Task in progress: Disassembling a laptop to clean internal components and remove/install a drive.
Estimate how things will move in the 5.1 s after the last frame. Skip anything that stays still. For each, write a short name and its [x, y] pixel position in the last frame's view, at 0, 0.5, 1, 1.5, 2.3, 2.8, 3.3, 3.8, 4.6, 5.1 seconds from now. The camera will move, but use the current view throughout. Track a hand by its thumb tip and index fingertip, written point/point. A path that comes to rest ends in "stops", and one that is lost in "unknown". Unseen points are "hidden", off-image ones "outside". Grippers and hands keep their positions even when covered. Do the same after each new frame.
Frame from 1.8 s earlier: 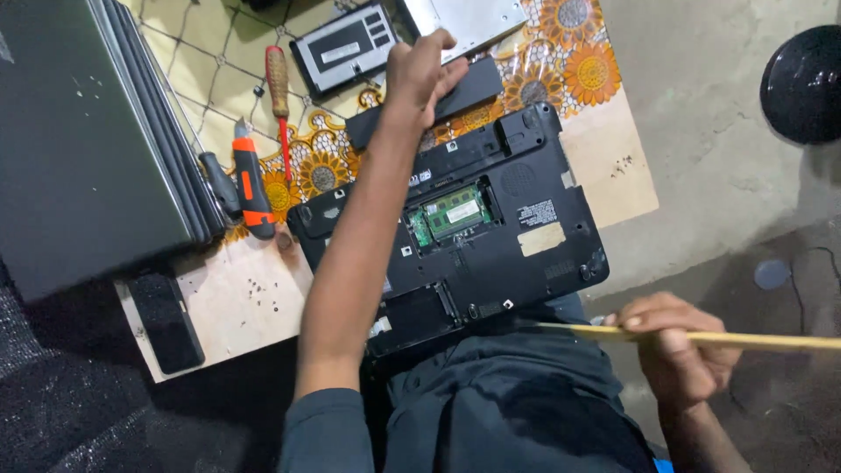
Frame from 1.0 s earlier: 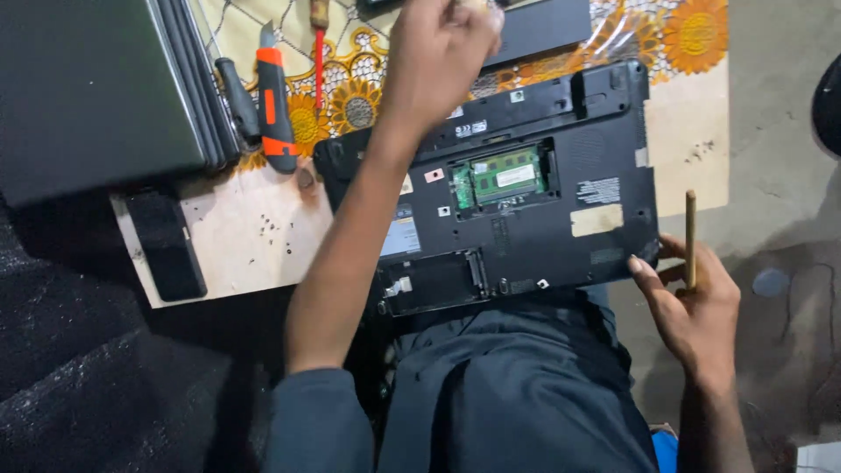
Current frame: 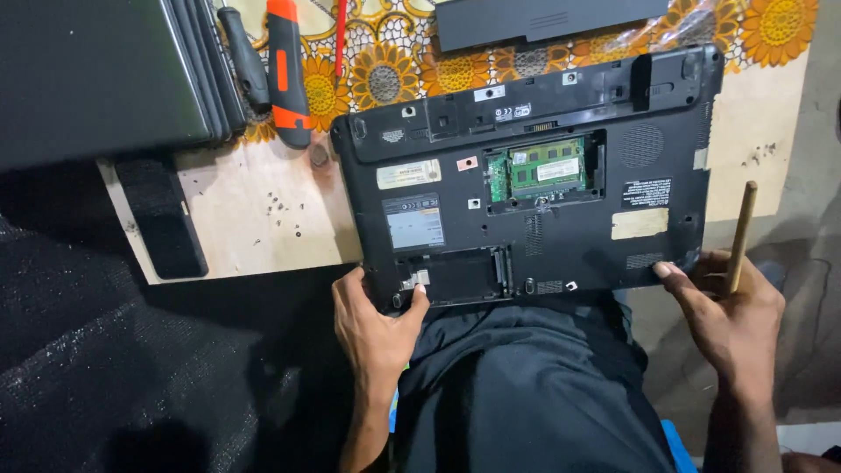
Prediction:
black laptop with open bottom panels: [526, 181] [521, 182] [511, 183] [518, 185] [543, 210] [548, 215] [557, 206] [571, 213] [623, 231] [633, 237]
long wooden-handled brush: [740, 243] [736, 235] [707, 286] [778, 293] [640, 255] [641, 255] [648, 257] [735, 269] [758, 281] [766, 288]
left hand: [417, 291]/[369, 272] [416, 290]/[364, 263] [475, 302]/[461, 296] [502, 304]/[498, 305] [598, 302]/[611, 283] [592, 300]/[673, 252] [587, 299]/[673, 252] [632, 308]/[733, 260] [697, 339]/[760, 286] [710, 349]/[763, 294]
right hand: [662, 266]/[694, 267] [663, 265]/[692, 268] [650, 262]/[671, 256] [690, 275]/[701, 261] [607, 294]/[681, 248] [603, 295]/[675, 247] [600, 294]/[655, 253] [669, 291]/[681, 254] [701, 305]/[709, 284] [716, 314]/[706, 304]

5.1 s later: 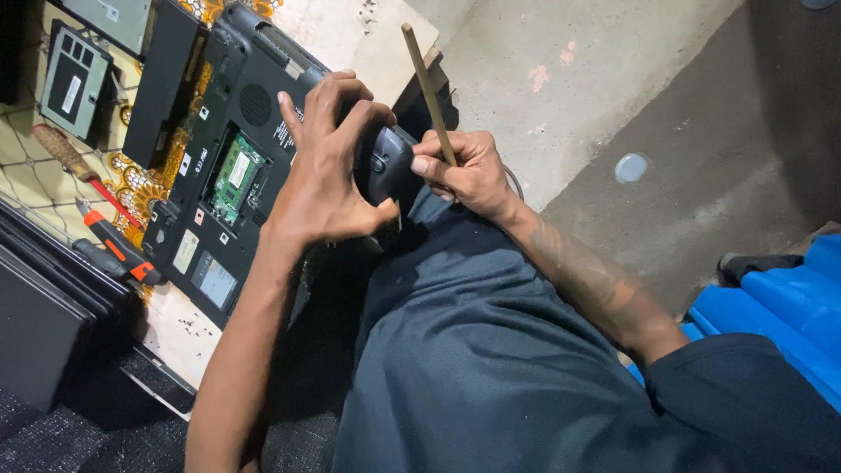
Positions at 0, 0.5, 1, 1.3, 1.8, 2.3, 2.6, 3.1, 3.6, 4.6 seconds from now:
black laptop with open bottom panels: [267, 177] [272, 172] [279, 179] [282, 180] [288, 177] [290, 183] [287, 188] [284, 188] [291, 185] [283, 183]
long wooden-handled brush: [431, 105] [437, 85] [410, 86] [403, 73] [415, 62] [424, 73] [399, 94] [388, 120] [399, 146] outside
left hand: [397, 204]/[391, 124] [402, 191]/[400, 122] [430, 163]/[425, 119] [424, 126]/[431, 121] [429, 135]/[430, 129] [402, 177]/[402, 146] [351, 217]/[370, 183] [341, 209]/[344, 204] [355, 203]/[346, 198] [372, 225]/[360, 199]
right hand: [414, 164]/[407, 162] [417, 155]/[417, 155] [424, 155]/[429, 157] [421, 153]/[431, 162] [436, 145]/[443, 151] [444, 141]/[445, 145] [429, 150]/[428, 154] [425, 161]/[420, 165] [417, 166]/[436, 174] [167, 176]/[141, 165]

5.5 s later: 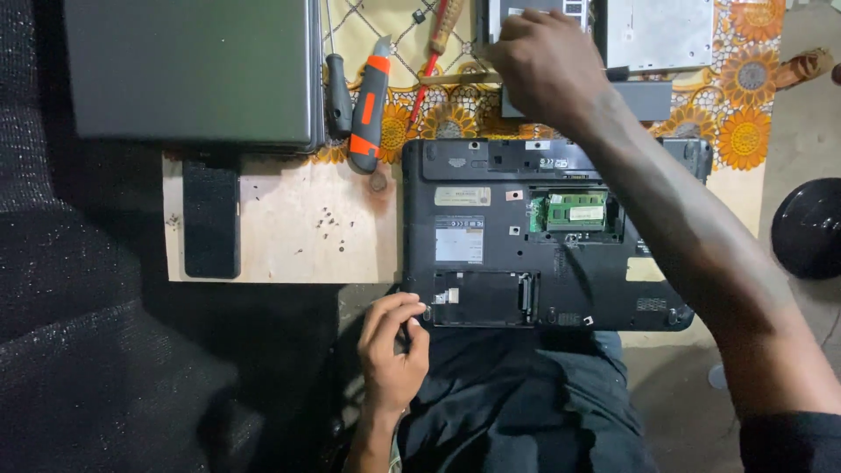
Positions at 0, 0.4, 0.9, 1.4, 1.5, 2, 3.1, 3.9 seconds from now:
red screwdriver with taped handle: [434, 58] [440, 25] outside [556, 338] [602, 353] [598, 379] [574, 354] [576, 349]
left hand: [413, 318]/[424, 306] [421, 326]/[404, 291] [400, 316]/[397, 298] [532, 345]/[528, 341] [525, 351]/[523, 348] [533, 326]/[528, 323] [540, 316]/[524, 308] [527, 337]/[524, 344]
right hand: [495, 60]/[483, 55] [404, 114]/[408, 96] [466, 22]/[463, 50] [564, 352]/[570, 345] [601, 380]/[600, 352] [646, 468]/[666, 416] [597, 422]/[608, 388] [622, 421]/[600, 423]

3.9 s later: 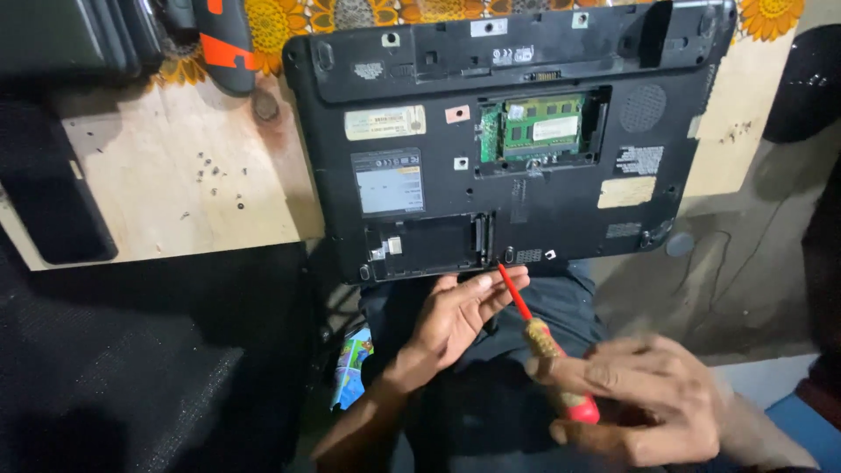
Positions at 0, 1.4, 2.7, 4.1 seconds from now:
red screwdriver with taped handle: [541, 336] [546, 333] [556, 333] [643, 371]
left hand: [488, 282]/[484, 291] [509, 287]/[522, 289] [507, 282]/[521, 282] [504, 298]/[522, 276]
right hand: [595, 433]/[568, 425] [549, 353]/[541, 311] [538, 339]/[535, 308] [586, 343]/[604, 343]

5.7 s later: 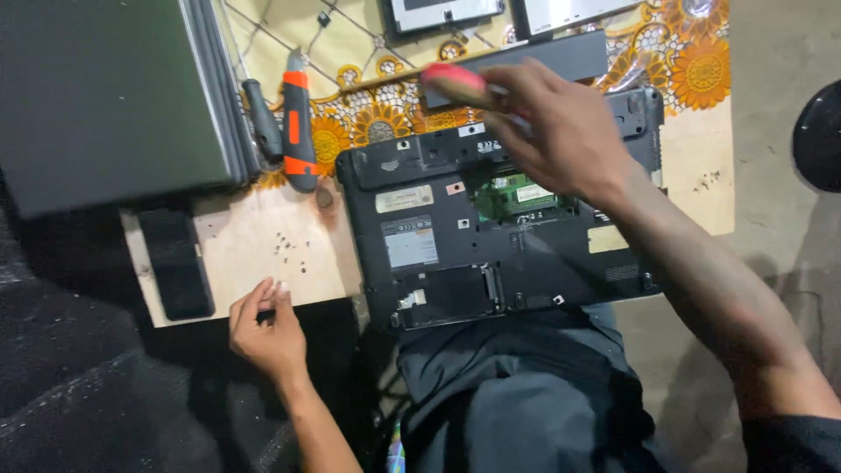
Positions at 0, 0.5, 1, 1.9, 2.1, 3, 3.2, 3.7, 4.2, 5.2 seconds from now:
black laptop with open bottom panels: [506, 210] [506, 210] [497, 215] [506, 211] [508, 207] [508, 207] [506, 204] [495, 197] stops
red screwdriver with taped handle: [493, 100] outside hidden hidden hidden hidden [325, 14] [325, 14] [325, 14] hidden
left hand: [279, 289]/[268, 280] [378, 335]/[352, 314] [425, 339]/[373, 313] [444, 330]/[427, 309] [443, 329]/[424, 307] [546, 351]/[538, 349] [626, 324]/[656, 292] [644, 298]/[670, 270] [649, 289]/[678, 276] [562, 299]/[617, 284]
right hand: [485, 117]/[488, 80] outside/[308, 17] unknown

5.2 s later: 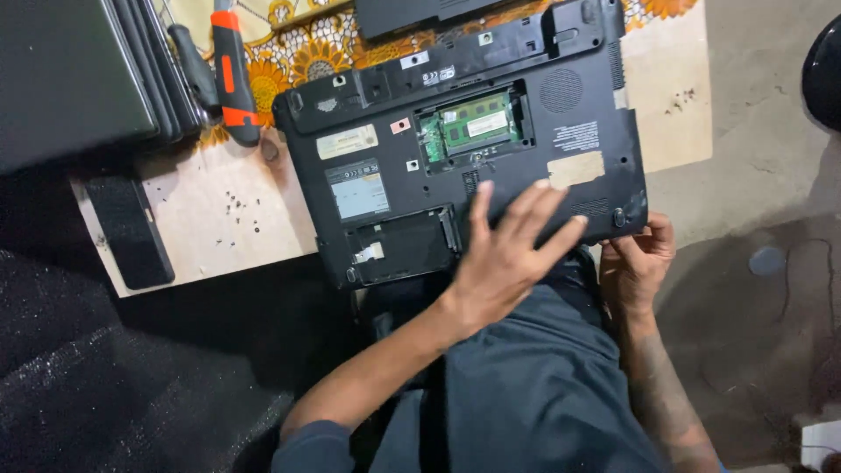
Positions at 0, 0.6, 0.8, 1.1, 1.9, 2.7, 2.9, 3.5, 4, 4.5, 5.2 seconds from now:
left hand: [528, 244]/[577, 220] [452, 255]/[469, 258] [451, 260]/[461, 256] [395, 263]/[409, 261] [328, 279]/[348, 255] [339, 286]/[331, 247] [342, 289]/[332, 241] [429, 227]/[418, 212] [420, 224]/[424, 216] [433, 238]/[427, 208] [449, 228]/[445, 208]
right hand: [611, 225]/[631, 222] [614, 225]/[626, 215] [611, 225]/[628, 217] [612, 227]/[627, 219] [610, 226]/[625, 203] [614, 229]/[624, 190] [614, 227]/[623, 191] [610, 224]/[614, 184] [605, 216]/[611, 181] [607, 220]/[615, 190] [611, 221]/[618, 184]

